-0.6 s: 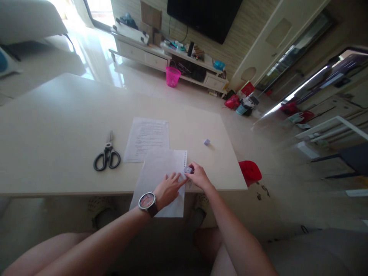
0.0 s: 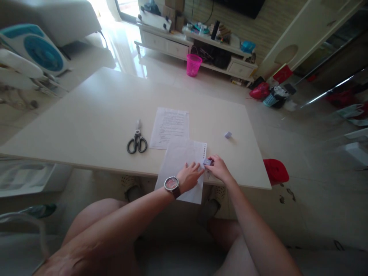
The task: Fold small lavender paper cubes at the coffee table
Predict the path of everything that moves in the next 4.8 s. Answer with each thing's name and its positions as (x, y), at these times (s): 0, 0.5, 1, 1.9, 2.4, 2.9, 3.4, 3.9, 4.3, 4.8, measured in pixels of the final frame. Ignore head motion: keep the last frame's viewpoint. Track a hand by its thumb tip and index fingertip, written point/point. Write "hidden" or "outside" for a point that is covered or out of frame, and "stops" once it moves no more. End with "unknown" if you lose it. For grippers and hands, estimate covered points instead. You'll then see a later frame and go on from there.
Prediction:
left hand: (197, 179)/(204, 171) (196, 178)/(202, 173) (195, 177)/(200, 172) (186, 175)/(194, 159) stops
right hand: (205, 165)/(206, 162) (207, 166)/(205, 161) (210, 166)/(207, 162) (209, 161)/(208, 162) stops

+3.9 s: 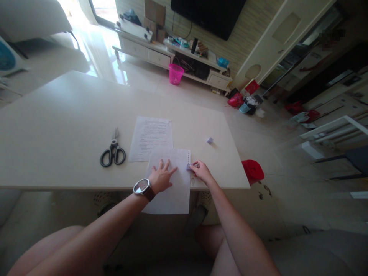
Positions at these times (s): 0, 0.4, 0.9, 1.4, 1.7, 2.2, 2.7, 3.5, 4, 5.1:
small lavender hole punch: (190, 167) (190, 167) (190, 167) (190, 167) (189, 167) (189, 167) (190, 167) (197, 163) (207, 157) (202, 164)
left hand: (171, 185)/(177, 167) (170, 185)/(177, 167) (171, 185)/(177, 167) (171, 185)/(177, 167) (171, 186)/(179, 170) (174, 175)/(190, 166) (175, 175)/(191, 167) (170, 181)/(187, 165) (170, 182)/(185, 168) (171, 179)/(186, 172)
right hand: (190, 166)/(192, 166) (190, 166)/(191, 167) (191, 167)/(192, 167) (189, 166)/(191, 166) (188, 167)/(190, 165) (189, 167)/(189, 164) (187, 168)/(190, 164) (198, 163)/(200, 162) (203, 159)/(205, 158) (199, 166)/(201, 164)

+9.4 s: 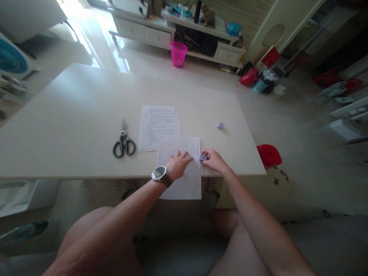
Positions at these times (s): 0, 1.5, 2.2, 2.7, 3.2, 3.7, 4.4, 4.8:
small lavender hole punch: (204, 157) (201, 156) (201, 156) (212, 147) (214, 148) (217, 145) (209, 154) (210, 154)
white paper sheet with punched edge: (179, 166) (179, 167) (179, 167) (178, 167) (178, 165) (178, 164) (177, 160) (177, 158)
left hand: (181, 169)/(194, 160) (181, 165)/(201, 156) (179, 167)/(200, 154) (178, 167)/(195, 157) (187, 181)/(195, 157) (186, 199)/(204, 170) (192, 192)/(206, 168) (196, 178)/(204, 164)
right hand: (203, 162)/(201, 156) (198, 158)/(200, 156) (200, 157)/(202, 155) (209, 149)/(210, 145) (211, 151)/(213, 150) (215, 148)/(216, 145) (208, 158)/(207, 154) (209, 159)/(208, 155)

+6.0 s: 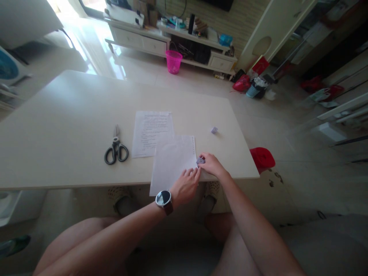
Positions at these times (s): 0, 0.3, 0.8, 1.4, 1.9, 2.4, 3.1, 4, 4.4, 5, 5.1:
small lavender hole punch: (201, 160) (200, 162) (199, 162) (199, 163) (198, 163) (197, 161) (195, 161) (196, 160) (196, 161) (204, 153) (204, 153)
left hand: (195, 184)/(202, 169) (203, 191)/(203, 175) (188, 180)/(191, 166) (187, 180)/(191, 170) (187, 181)/(192, 170) (187, 180)/(191, 169) (187, 178)/(192, 167) (188, 173)/(198, 160) (190, 174)/(197, 161) (186, 175)/(194, 163) (186, 175)/(193, 164)
right hand: (200, 164)/(198, 161) (200, 165)/(197, 161) (200, 161)/(201, 163) (200, 162)/(200, 163) (199, 163)/(199, 163) (197, 160)/(197, 160) (194, 161)/(197, 159) (197, 162)/(198, 158) (196, 162)/(197, 159) (202, 155)/(205, 154) (204, 153)/(206, 152)

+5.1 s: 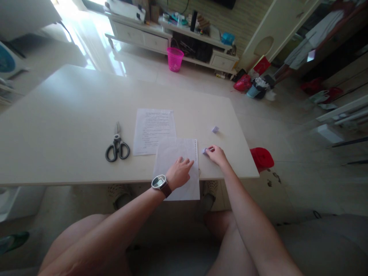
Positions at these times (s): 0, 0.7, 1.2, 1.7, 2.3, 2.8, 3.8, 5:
small lavender hole punch: (205, 152) (208, 150) (214, 147) (212, 143) (206, 140) (213, 136) (212, 144) (205, 151)
white paper sheet with punched edge: (177, 168) (176, 168) (177, 165) (178, 165) (177, 166) (176, 164) (174, 160) (172, 155)
left hand: (187, 174)/(194, 163) (187, 175)/(194, 165) (186, 176)/(193, 163) (187, 179)/(195, 167) (191, 199)/(201, 173) (190, 196)/(200, 174) (190, 188)/(200, 172) (187, 176)/(195, 162)
right hand: (205, 152)/(208, 151) (206, 152)/(208, 152) (211, 148)/(213, 148) (209, 141)/(211, 142) (206, 137)/(207, 139) (211, 136)/(213, 137) (210, 140)/(213, 142) (203, 154)/(202, 151)

